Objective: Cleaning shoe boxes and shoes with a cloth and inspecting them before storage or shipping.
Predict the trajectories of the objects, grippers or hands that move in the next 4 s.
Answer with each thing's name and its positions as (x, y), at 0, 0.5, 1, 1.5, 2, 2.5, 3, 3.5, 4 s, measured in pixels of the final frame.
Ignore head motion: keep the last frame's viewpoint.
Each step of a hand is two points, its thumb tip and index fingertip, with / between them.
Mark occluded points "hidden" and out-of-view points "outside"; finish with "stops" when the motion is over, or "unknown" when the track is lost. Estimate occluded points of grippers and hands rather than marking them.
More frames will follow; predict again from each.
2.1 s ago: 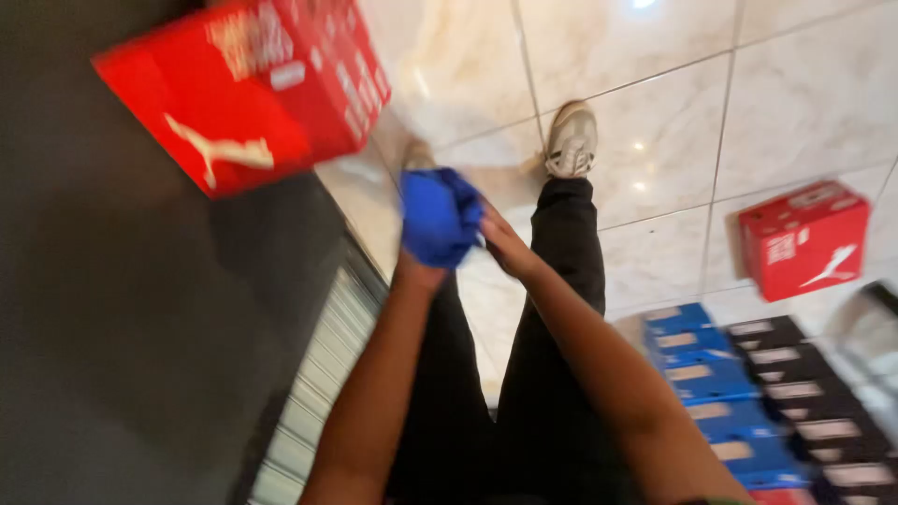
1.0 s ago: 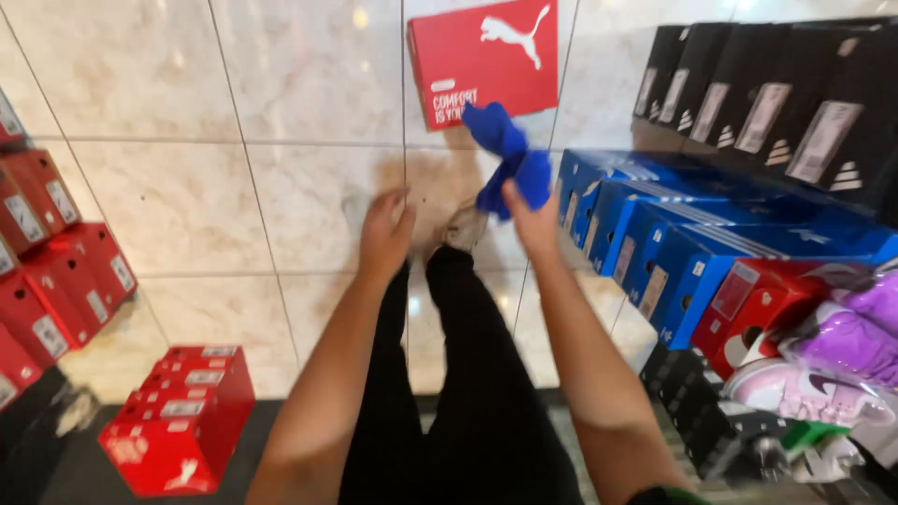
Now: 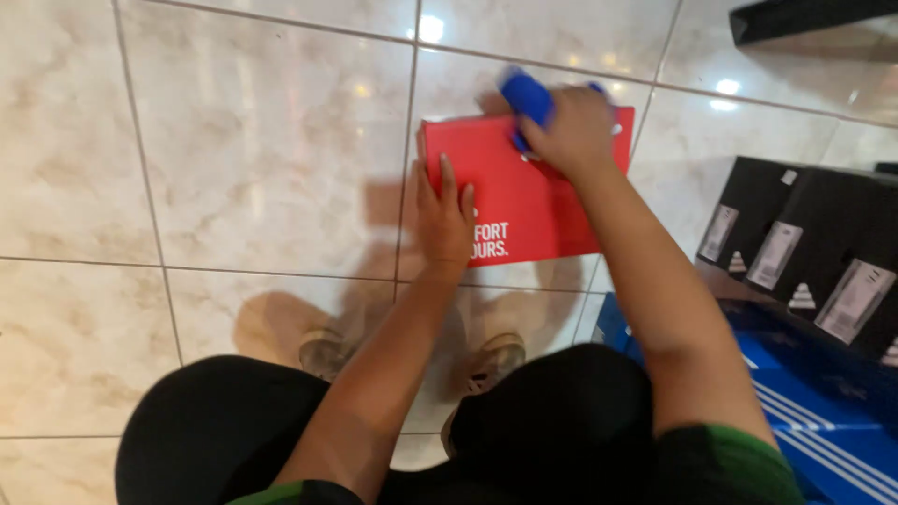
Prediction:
blue cleaning cloth: (530, 101) (599, 87) (607, 101) (547, 254) (485, 261) (417, 175) (382, 187) (305, 217) (325, 176)
red Puma shoe box: (525, 187) (525, 187) (525, 187) (525, 187) (525, 187) (525, 187) (525, 187) (538, 172) (510, 155)
left hand: (469, 186)/(444, 158) (470, 183)/(447, 156) (457, 174)/(434, 145) (454, 172)/(430, 145) (453, 167)/(433, 138) (420, 171)/(401, 160) (423, 156)/(386, 164) (384, 204)/(356, 223) (347, 163)/(370, 156)
right hand: (521, 119)/(548, 112) (588, 107)/(593, 98) (588, 112)/(626, 89) (552, 233)/(544, 220) (503, 250)/(489, 239) (571, 187)/(626, 149) (567, 184)/(617, 151) (669, 199)/(672, 160) (686, 91)/(668, 71)

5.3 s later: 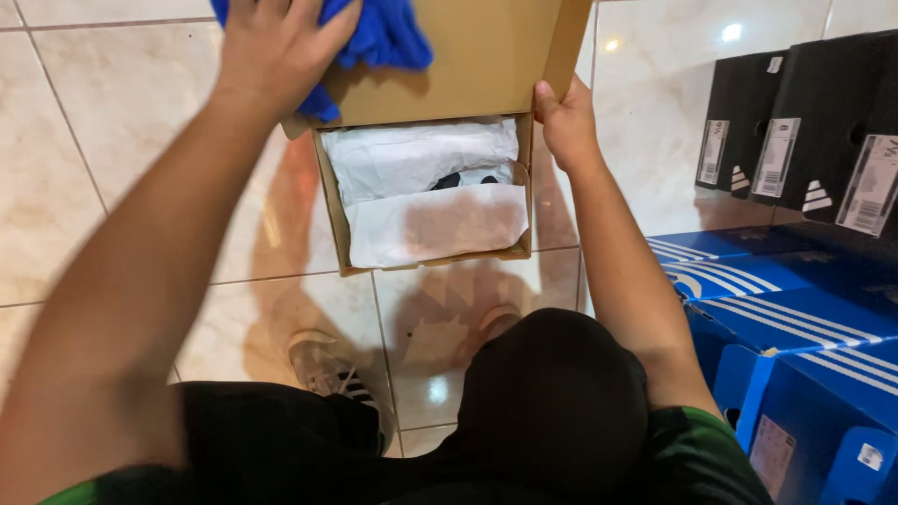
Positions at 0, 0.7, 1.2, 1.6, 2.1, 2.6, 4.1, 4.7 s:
blue cleaning cloth: hidden (214, 265) (304, 270) (284, 238) (383, 274) (299, 219) outside outside
red Puma shoe box: (428, 161) (445, 190) (427, 195) (454, 165) (428, 125) (387, 132) outside outside
right hand: (540, 85)/(535, 77) (549, 146)/(536, 110) (501, 174)/(527, 141) (558, 156)/(553, 143) (552, 163)/(525, 149) (512, 176)/(501, 128) outside outside

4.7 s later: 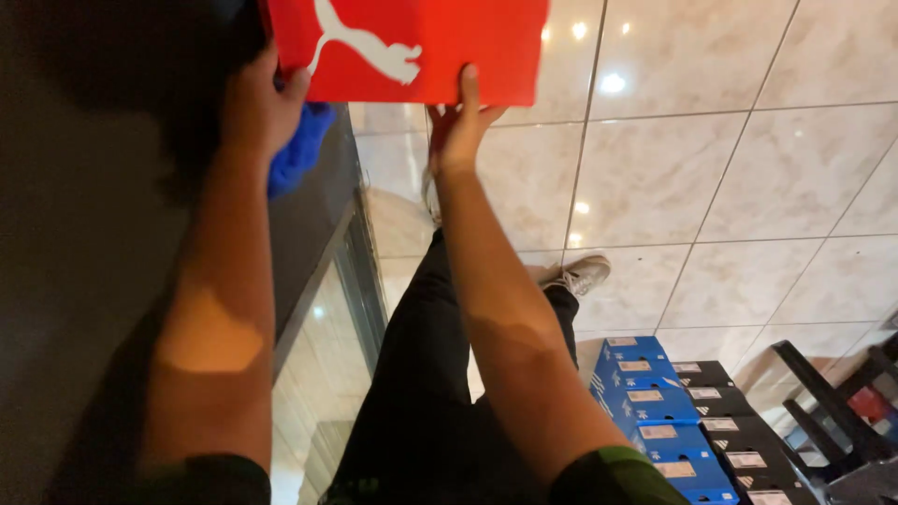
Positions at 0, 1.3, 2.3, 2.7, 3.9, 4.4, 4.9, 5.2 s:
blue cleaning cloth: (299, 146) (566, 247) outside outside outside outside outside outside
red Puma shoe box: (407, 45) outside stops
left hand: (303, 70)/(291, 48) (550, 233)/(550, 230) outside outside/(745, 504) outside outside outside outside
right hand: (469, 69)/(499, 65) (589, 291)/(619, 229) outside outside outside outside outside outside

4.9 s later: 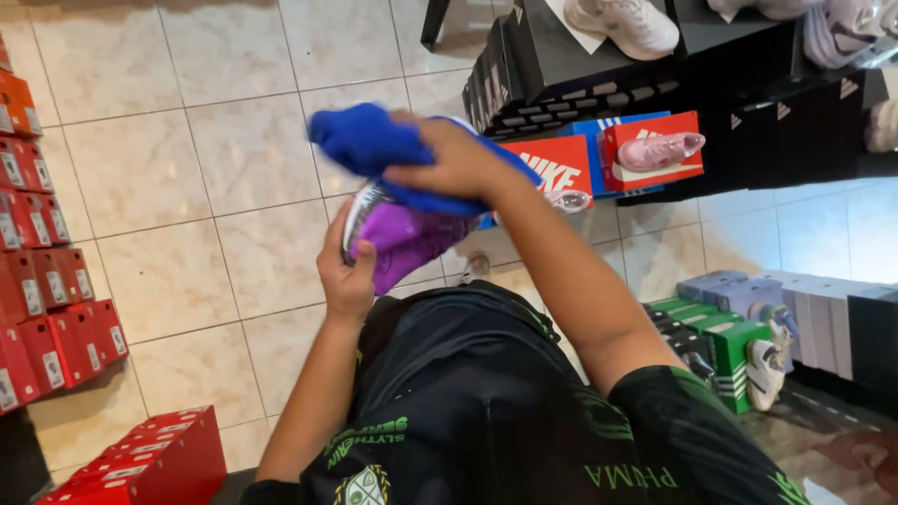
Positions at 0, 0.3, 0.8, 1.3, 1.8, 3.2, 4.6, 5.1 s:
blue cleaning cloth: (386, 147) (441, 155) (520, 140) (546, 174) (551, 157) (441, 183) (417, 300) (260, 366)
plastic-wrapped pair of purple sneakers: (410, 224) (430, 245) (414, 198) (447, 171) (446, 205) (370, 190) (349, 256) outside
left hand: (363, 236)/(346, 197) (349, 238)/(347, 211) (318, 219)/(332, 209) (335, 254)/(335, 216) (361, 207)/(379, 167) (361, 205)/(385, 186) (335, 302)/(312, 285) outside
right hand: (381, 186)/(371, 132) (430, 175)/(429, 131) (503, 174)/(527, 153) (539, 170)/(511, 156) (544, 172)/(510, 161) (460, 160)/(403, 168) (417, 352)/(376, 329) (251, 361)/(254, 351)

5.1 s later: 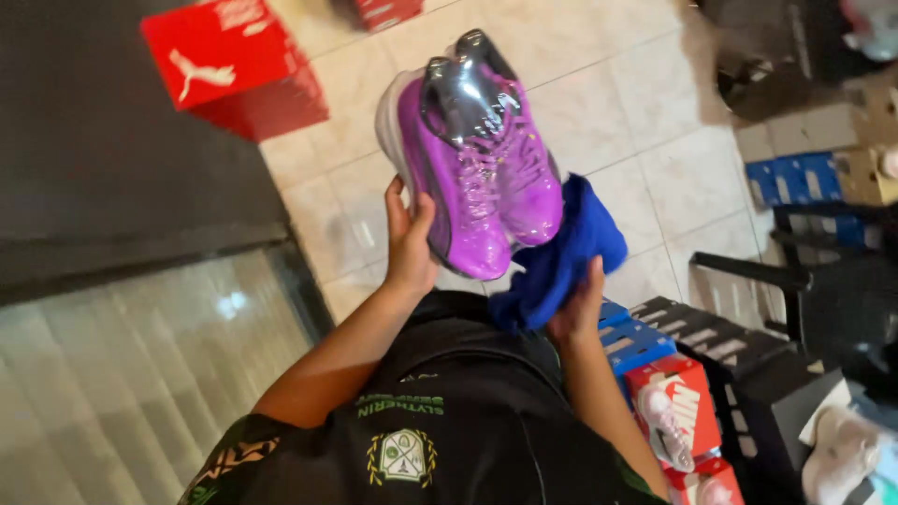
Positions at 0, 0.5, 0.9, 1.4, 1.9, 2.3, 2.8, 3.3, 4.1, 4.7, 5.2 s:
blue cleaning cloth: (564, 255) (448, 28) outside (264, 3) (250, 23) (282, 1) (444, 25) (641, 94) (660, 261) (730, 343) (800, 371)
plastic-wrapped pair of purple sneakers: (474, 157) (343, 68) (267, 32) (224, 56) (211, 62) (204, 46) (188, 76) stops
left hand: (423, 196)/(408, 176) (337, 131)/(307, 121) (243, 80)/(215, 96) (224, 97)/(200, 108) (188, 66)/(187, 102) (187, 65)/(154, 68) (437, 25)/(432, 13) (625, 90)/(634, 83) (663, 253)/(673, 256) (739, 330)/(736, 334) (806, 370)/(806, 375)
right hand: (595, 260)/(560, 240) (422, 48)/(427, 41) outside (252, 16)/(264, 12) (244, 38)/(250, 34) (284, 19)/(288, 15) (428, 46)/(447, 31) (644, 96)/(659, 106) (654, 263)/(662, 282) (755, 366)/(746, 355) (818, 382)/(795, 407)

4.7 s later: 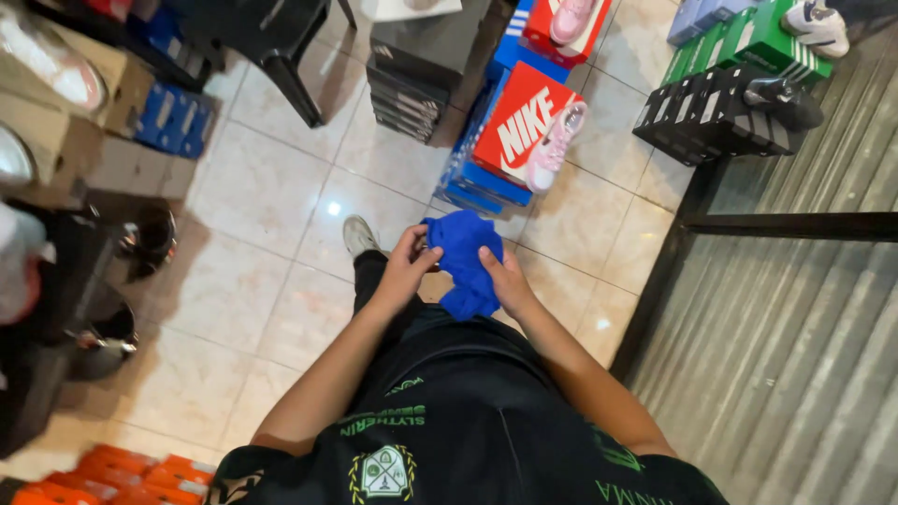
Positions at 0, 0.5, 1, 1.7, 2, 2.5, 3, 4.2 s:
blue cleaning cloth: (464, 260) (420, 155) (507, 156) (565, 209) (572, 205) (566, 99) (555, 68) outside
small pale pink sneaker with dark swoosh: (556, 144) (556, 144) (556, 144) (553, 153) (549, 153) (530, 154) (514, 116) outside
left hand: (440, 247)/(435, 229) (407, 137)/(405, 122) (492, 125)/(496, 116) (551, 171)/(535, 143) (548, 157)/(538, 141) (535, 125)/(547, 122) (547, 91)/(557, 53) outside
right hand: (475, 241)/(471, 251) (427, 152)/(457, 131) (527, 158)/(541, 149) (579, 207)/(590, 212) (589, 207)/(601, 212) (536, 136)/(575, 108) (549, 123)/(576, 101) (431, 60)/(439, 13)

